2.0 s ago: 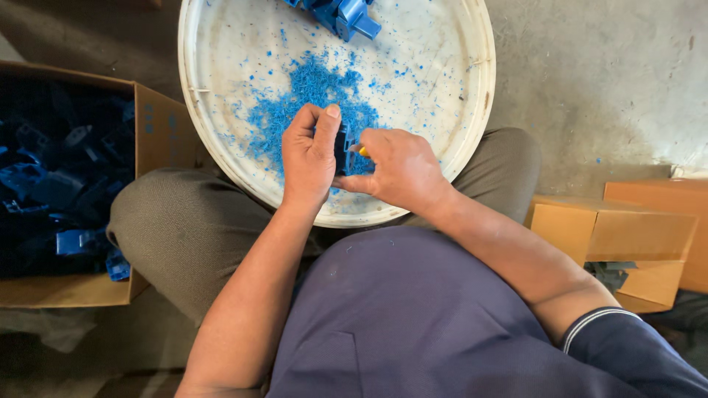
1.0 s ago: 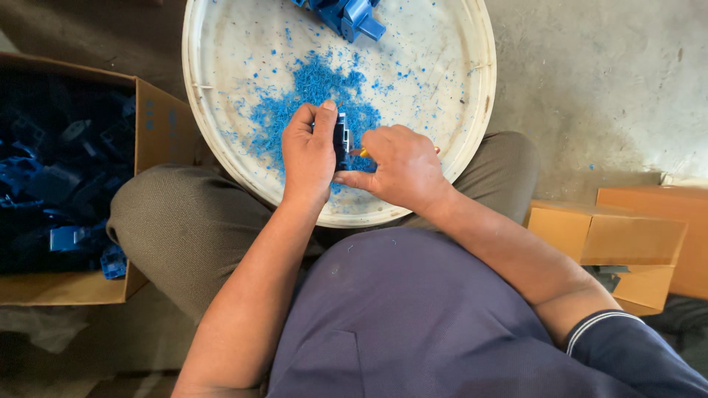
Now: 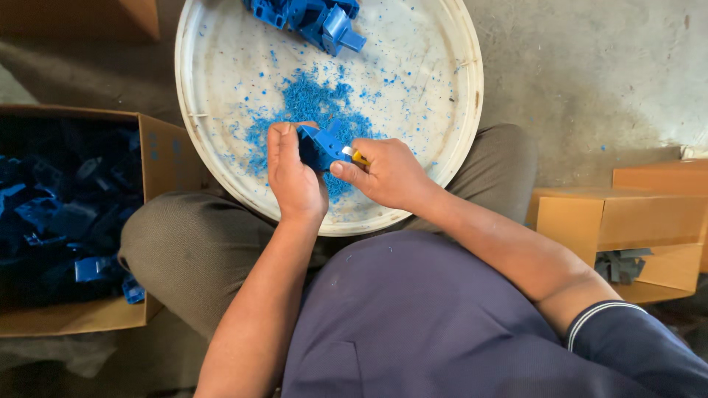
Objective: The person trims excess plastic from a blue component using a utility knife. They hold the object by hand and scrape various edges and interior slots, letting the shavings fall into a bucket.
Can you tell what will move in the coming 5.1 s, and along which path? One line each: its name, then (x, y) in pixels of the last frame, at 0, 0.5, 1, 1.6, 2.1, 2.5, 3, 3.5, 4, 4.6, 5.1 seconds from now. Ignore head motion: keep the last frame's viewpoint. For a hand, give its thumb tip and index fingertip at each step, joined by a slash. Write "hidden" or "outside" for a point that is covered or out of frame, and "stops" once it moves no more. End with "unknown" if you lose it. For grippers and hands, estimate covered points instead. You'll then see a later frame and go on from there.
blue plastic component: (321, 148) (322, 146) (333, 160) (330, 157) (334, 160) (331, 157) (331, 156) (332, 161) (324, 151) (341, 166) (342, 173)
yellow utility knife: (358, 157) (359, 161) (335, 139) (361, 161) (355, 160) (355, 169) (363, 155) (357, 168) (361, 160) (359, 148) (359, 156)
left hand: (286, 128)/(298, 134) (291, 121)/(300, 127) (309, 123)/(313, 136) (304, 122)/(306, 135) (308, 122)/(310, 138) (317, 122)/(314, 137) (301, 126)/(316, 131) (299, 125)/(317, 137) (296, 124)/(305, 133) (322, 133)/(322, 133) (330, 139)/(325, 145)
right hand: (332, 171)/(360, 168) (346, 163)/(360, 168) (339, 136)/(353, 136) (341, 189)/(349, 155) (334, 188)/(352, 159) (333, 189)/(361, 174) (338, 189)/(360, 157) (338, 189)/(366, 173) (337, 177)/(356, 170) (338, 197)/(354, 154) (338, 210)/(362, 161)

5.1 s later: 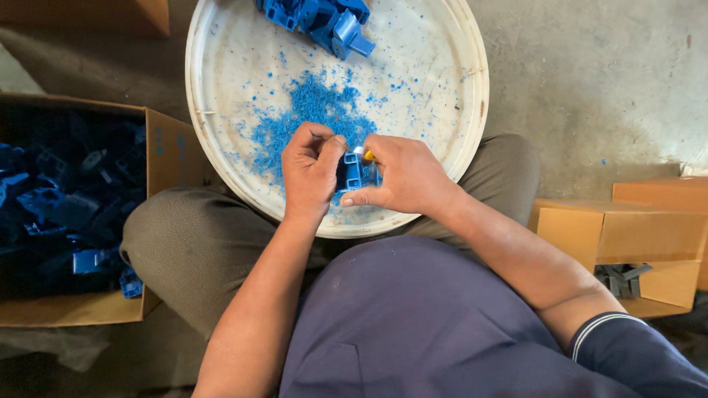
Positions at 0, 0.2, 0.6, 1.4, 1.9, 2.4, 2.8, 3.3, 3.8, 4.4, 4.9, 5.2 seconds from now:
blue plastic component: (351, 172) (352, 172) (347, 169) (348, 162) (348, 164) (350, 167) (353, 165) (351, 163) (345, 157) (344, 156) (344, 146) (346, 149)
yellow utility knife: (368, 156) (371, 161) (369, 176) (377, 145) (373, 147) (372, 158) (375, 153) (372, 159) (370, 146) (362, 165) (369, 151) (368, 153)
left hand: (340, 138)/(335, 143) (339, 137)/(333, 144) (337, 136)/(331, 143) (324, 127)/(337, 144) (325, 129)/(338, 146) (332, 132)/(342, 152) (333, 133)/(339, 156) (335, 131)/(336, 160) (316, 126)/(328, 153) (322, 128)/(328, 157) (337, 141)/(329, 139) (340, 144)/(329, 140)
right hand: (346, 209)/(371, 161) (344, 204)/(375, 168) (344, 201)/(379, 180) (350, 181)/(373, 151) (345, 189)/(374, 153) (344, 187)/(377, 162) (345, 192)/(375, 157) (346, 188)/(378, 164) (345, 175)/(379, 156) (342, 178)/(374, 175) (343, 175)/(374, 163) (343, 173)/(377, 166)

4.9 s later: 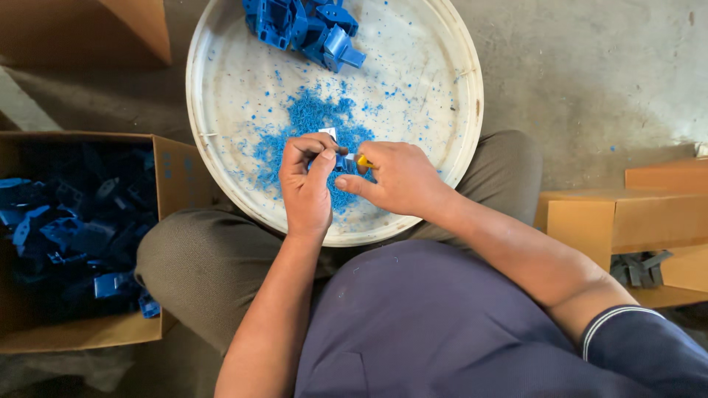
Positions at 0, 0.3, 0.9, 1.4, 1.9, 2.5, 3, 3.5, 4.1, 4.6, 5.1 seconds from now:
blue plastic component: (337, 158) (340, 161) (334, 171) (335, 178) (333, 174) (332, 173) (332, 171) (332, 172) (330, 171) (324, 165) (324, 160)
yellow utility knife: (363, 161) (362, 163) (369, 156) (359, 164) (357, 162) (355, 178) (356, 170) (354, 170) (353, 180) (361, 165) (357, 177)
left hand: (331, 154)/(322, 152) (334, 157)/(323, 154) (328, 143)/(333, 156) (332, 146)/(334, 161) (329, 141)/(330, 159) (329, 142)/(329, 160) (327, 140)/(328, 159) (326, 140)/(326, 159) (317, 138)/(320, 156) (295, 141)/(303, 151) (295, 143)/(301, 151)
right hand: (339, 187)/(369, 172) (339, 185)/(372, 175) (344, 204)/(366, 161) (340, 217)/(360, 166) (334, 215)/(359, 166) (333, 212)/(363, 182) (332, 209)/(363, 176) (329, 210)/(359, 175) (331, 206)/(362, 185) (335, 191)/(367, 178) (332, 185)/(364, 184)

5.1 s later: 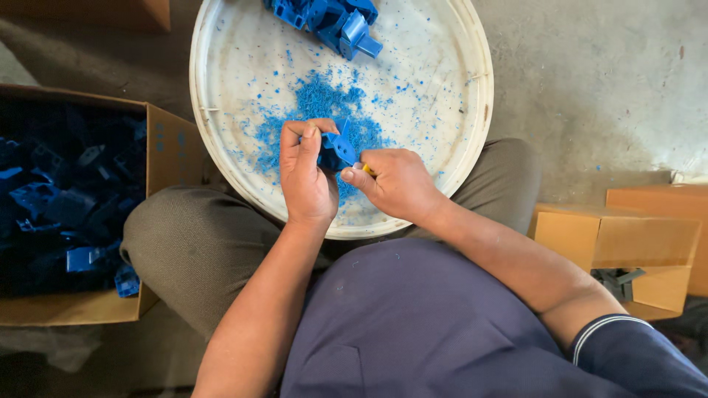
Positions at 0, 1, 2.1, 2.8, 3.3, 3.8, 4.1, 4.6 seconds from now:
blue plastic component: (336, 149) (340, 161) (340, 157) (343, 162) (344, 168) (351, 149) (332, 127) (325, 139)
yellow utility knife: (366, 169) (354, 180) (367, 157) (367, 165) (374, 172) (377, 141) (380, 177) (381, 157)
left hand: (309, 129)/(314, 138) (316, 124)/(321, 140) (331, 123)/(319, 143) (344, 127)/(329, 143) (339, 133)/(325, 146) (317, 151)/(310, 138) (300, 108)/(331, 118) (303, 110)/(307, 121)
right hand: (342, 176)/(371, 178) (356, 178)/(368, 177) (343, 184)/(362, 155) (346, 199)/(369, 165) (348, 203)/(374, 177) (357, 150)/(363, 158) (359, 132)/(351, 148) (391, 179)/(368, 162)

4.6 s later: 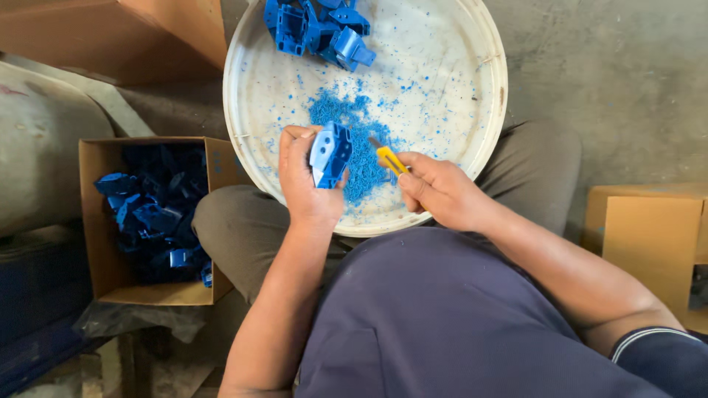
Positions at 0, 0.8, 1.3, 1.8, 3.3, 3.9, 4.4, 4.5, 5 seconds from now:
blue plastic component: (330, 155) (343, 161) (344, 161) (339, 158) (342, 161) (342, 162) (344, 155) (353, 161) (340, 177)
yellow utility knife: (392, 161) (376, 169) (368, 179) (363, 189) (363, 192) (369, 174) (391, 154) (380, 149) (385, 181)
left hand: (307, 135)/(312, 143) (324, 139)/(319, 148) (326, 138)/(322, 149) (324, 135)/(317, 137) (330, 139)/(324, 147) (328, 141)/(320, 151) (317, 143)/(318, 139) (324, 151)/(332, 138) (367, 209)/(349, 157)
right hand: (401, 181)/(383, 167) (382, 189)/(383, 185) (383, 193)/(381, 181) (378, 205)/(371, 183) (374, 205)/(374, 199) (380, 193)/(380, 179) (380, 176)/(385, 173) (373, 168)/(381, 169) (393, 190)/(380, 175)

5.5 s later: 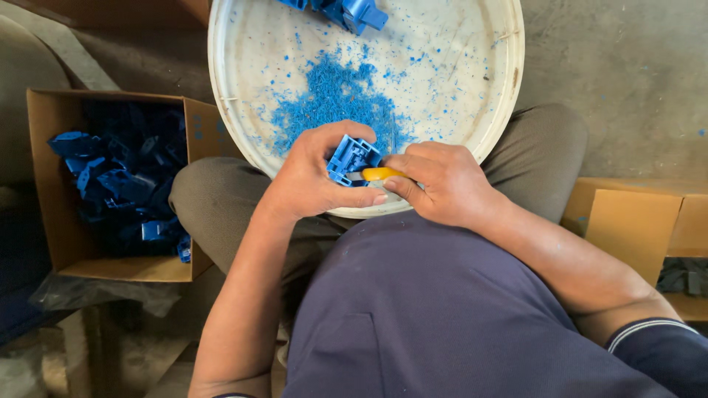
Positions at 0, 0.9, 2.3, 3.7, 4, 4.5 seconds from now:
yellow utility knife: (379, 174) (377, 175) (381, 168) (383, 163) stops
left hand: (380, 200)/(370, 148) (387, 193)/(372, 153) (382, 193)/(353, 142) (371, 174)/(363, 145) (372, 175)/(364, 145) (390, 174)/(362, 140)
right hand: (387, 186)/(386, 169) (388, 188)/(387, 164) (387, 179)/(381, 162) (394, 168)/(395, 166) (392, 168)/(393, 166) (398, 170)/(382, 137)

